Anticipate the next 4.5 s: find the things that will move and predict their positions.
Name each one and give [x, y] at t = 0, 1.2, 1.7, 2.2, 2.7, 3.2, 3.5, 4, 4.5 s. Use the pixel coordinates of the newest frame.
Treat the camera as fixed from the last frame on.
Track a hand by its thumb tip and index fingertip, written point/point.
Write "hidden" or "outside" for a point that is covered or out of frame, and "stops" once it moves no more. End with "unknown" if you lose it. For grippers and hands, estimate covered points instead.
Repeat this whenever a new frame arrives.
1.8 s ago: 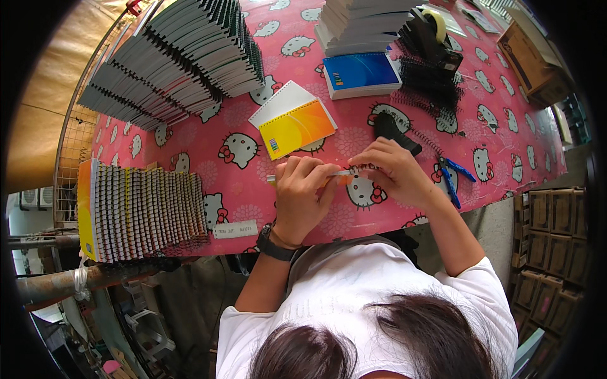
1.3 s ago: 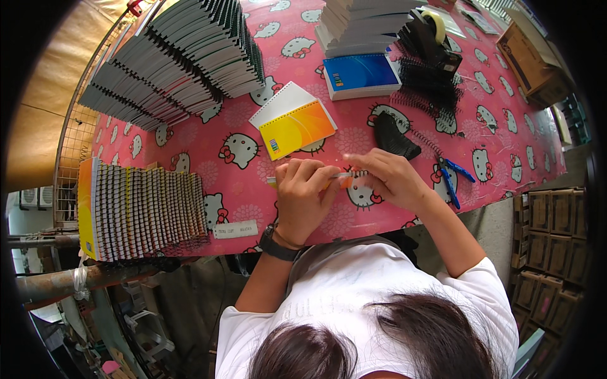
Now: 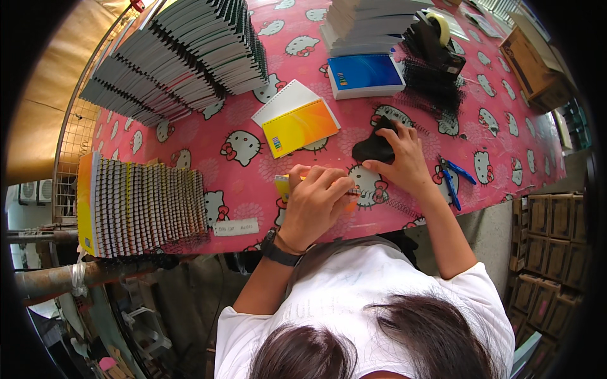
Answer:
yellow-orange notebook: [313, 191] [322, 176] [333, 189] [338, 189] [340, 190] [342, 187] [347, 188] [339, 181] [332, 190]
black rubber pad: [376, 144] [348, 168] [369, 179] [359, 168] [347, 171] [331, 168] [330, 168] [359, 141] [353, 144]
black spiral coil: [384, 201] [377, 194] [389, 205] [380, 200] [368, 195] [361, 188] [362, 189] [341, 171] [345, 179]
left hand: [356, 197]/[348, 182] [328, 191]/[298, 163] [333, 197]/[315, 180] [333, 195]/[316, 180] [333, 194]/[317, 180] [337, 186]/[321, 175] [336, 186]/[320, 176] [320, 179]/[310, 170] [321, 187]/[316, 176]
right hand: [368, 166]/[380, 132] [363, 172]/[346, 167] [390, 180]/[359, 174] [376, 179]/[351, 171] [350, 178]/[337, 165] [354, 170]/[340, 166] [338, 180]/[339, 163] [356, 155]/[361, 137] [331, 186]/[326, 172]

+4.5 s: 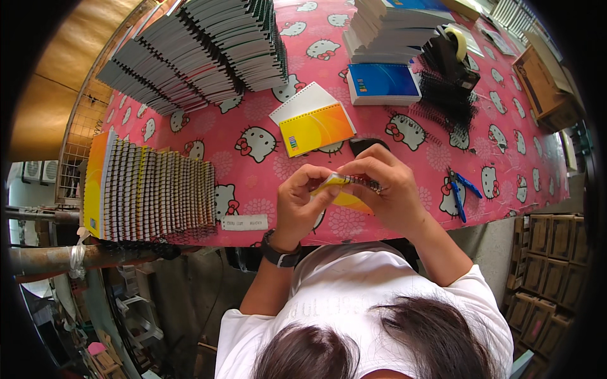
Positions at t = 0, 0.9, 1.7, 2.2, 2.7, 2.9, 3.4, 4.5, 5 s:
yellow-orange notebook: [346, 192] [338, 185] [339, 189] [330, 201] [56, 222] [106, 181] [95, 164] [93, 177] [93, 177]
black rubber pad: [366, 146] [366, 146] [366, 146] [366, 146] [361, 157] [363, 169] [364, 162] [391, 161] [386, 164]
black spiral coil: [359, 182] [344, 177] [347, 181] [331, 182] [64, 204] [119, 173] [108, 164] hidden hidden
left hand: [335, 188]/[331, 177] [323, 180]/[322, 171] [322, 185]/[321, 175] [323, 188]/[319, 179] unknown
right hand: [346, 188]/[343, 174] [345, 186]/[338, 164] [329, 192]/[334, 173] [328, 192]/[333, 176] [347, 166]/[338, 142] [349, 176]/[341, 155] [365, 182]/[361, 155] [373, 191]/[376, 165] [354, 150]/[358, 133]

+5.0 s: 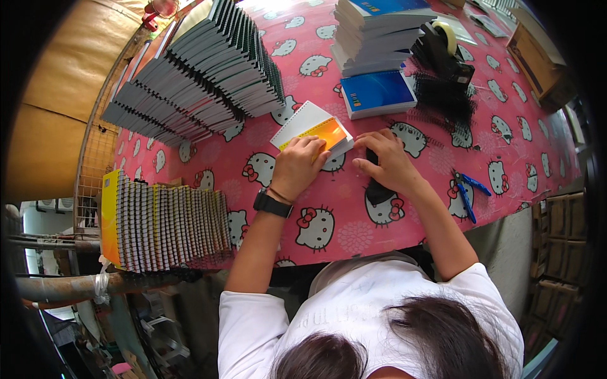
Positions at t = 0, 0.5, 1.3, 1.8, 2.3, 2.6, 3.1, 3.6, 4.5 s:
yellow-orange notebook: [317, 137] [314, 135] [320, 143] [318, 195] [323, 203] [333, 203] [334, 208] [332, 209] [326, 216]
black spiral coil: hidden hidden hidden [414, 139] [414, 139] [404, 135] [383, 196] [384, 200] [389, 220]
left hand: [326, 151]/[321, 143] [324, 150]/[322, 141] [317, 144]/[315, 134] [295, 204]/[263, 175] [326, 208]/[333, 197] [337, 205]/[342, 195] [338, 214]/[347, 201] [345, 212]/[347, 198] [369, 219]/[363, 206]
right hand: [356, 165]/[358, 147] [351, 170]/[358, 141] [343, 139]/[345, 127] [347, 196]/[336, 184] [379, 178]/[359, 168] [400, 135]/[399, 123] [383, 200]/[373, 193] [385, 203]/[367, 190] [385, 205]/[364, 169]

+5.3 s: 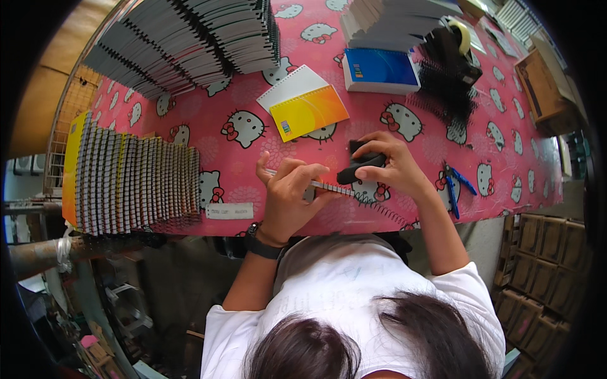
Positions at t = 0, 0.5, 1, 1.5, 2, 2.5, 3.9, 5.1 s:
yellow-orange notebook: [311, 184] [314, 182] [316, 191] [321, 190] [317, 190] [300, 202] [70, 172] [70, 172]
black rubber pad: [361, 163] [340, 155] [329, 149] [342, 135] [367, 167] stops
black spiral coil: [365, 200] [334, 181] [329, 184] [332, 179] [338, 174] [333, 186] [95, 162] hidden
white punched sheet: [293, 86] [293, 86] [293, 86] [293, 86] [293, 86] [293, 86] [300, 81] [285, 134]
left hand: [333, 195]/[326, 173] [320, 191]/[296, 167] [324, 188]/[302, 173] [328, 186]/[304, 169] [325, 184]/[310, 177] [324, 192]/[310, 184] [300, 114]/[284, 87] [295, 90]/[294, 94]
right hand: [363, 188]/[354, 166] [340, 171]/[344, 145] [331, 163]/[330, 140] [341, 152]/[348, 120] [322, 182]/[317, 163] [312, 198]/[323, 178] [347, 133]/[347, 107] [325, 137]/[326, 120]

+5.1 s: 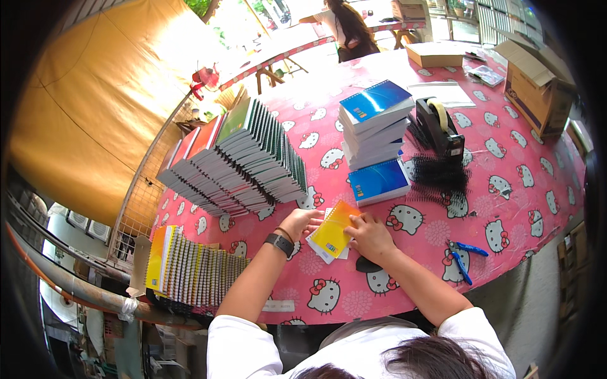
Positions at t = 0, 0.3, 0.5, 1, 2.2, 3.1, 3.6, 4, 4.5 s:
yellow-orange notebook: [335, 229] [335, 232] [325, 228] [320, 259] [331, 266] [332, 266] [329, 272] [329, 276] [341, 280]
black rubber pad: [368, 263] [368, 263] [368, 263] [368, 263] [368, 263] [368, 263] [368, 263] [396, 260] [368, 276]
black spiral coil: hidden hidden hidden hidden hidden [376, 259] [369, 265] [386, 276] [394, 294]
left hand: [322, 212]/[323, 215] [334, 224]/[331, 222] [315, 226]/[311, 220] [313, 261]/[300, 242] [344, 266]/[345, 257] [347, 267]/[347, 260] [362, 273]/[357, 264] [366, 274]/[357, 264] [359, 287]/[347, 279]
right hand: [351, 245]/[349, 231] [352, 249]/[349, 232] [371, 251]/[370, 226] [347, 261]/[345, 248] [386, 247]/[373, 237] [375, 263]/[359, 247] [382, 255]/[383, 235] [396, 273]/[410, 232] [370, 289]/[370, 274]

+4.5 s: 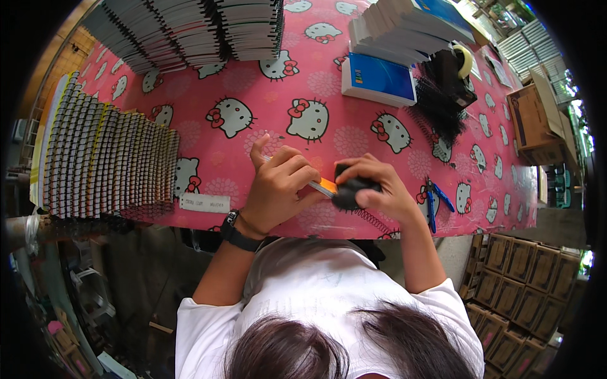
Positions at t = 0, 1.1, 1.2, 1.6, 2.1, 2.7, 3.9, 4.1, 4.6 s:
yellow-orange notebook: [308, 181] [323, 160] [324, 154] [325, 155] [312, 154] [324, 165] stops
black rubber pad: [355, 188] [339, 142] [342, 148] [353, 136] [331, 180] [369, 146] [332, 142] [329, 134] [339, 121]
black spiral coil: [370, 218] [361, 179] [369, 177] [368, 170] [366, 175] [365, 181] [342, 176] [332, 168] [333, 157]
left hand: [324, 195]/[314, 181] [322, 163]/[300, 137] [320, 157]/[300, 135] [319, 152]/[301, 135] [318, 149]/[303, 136] [315, 162]/[304, 140] [313, 171]/[306, 150] [314, 171]/[308, 150] [326, 160]/[315, 142]
right hand: [354, 206]/[342, 182] [350, 139]/[340, 135] [371, 143]/[341, 142] [347, 162]/[358, 114] [333, 205]/[326, 165] [362, 184]/[368, 133] [343, 159]/[330, 141] [329, 147]/[330, 127] [313, 164]/[313, 138]

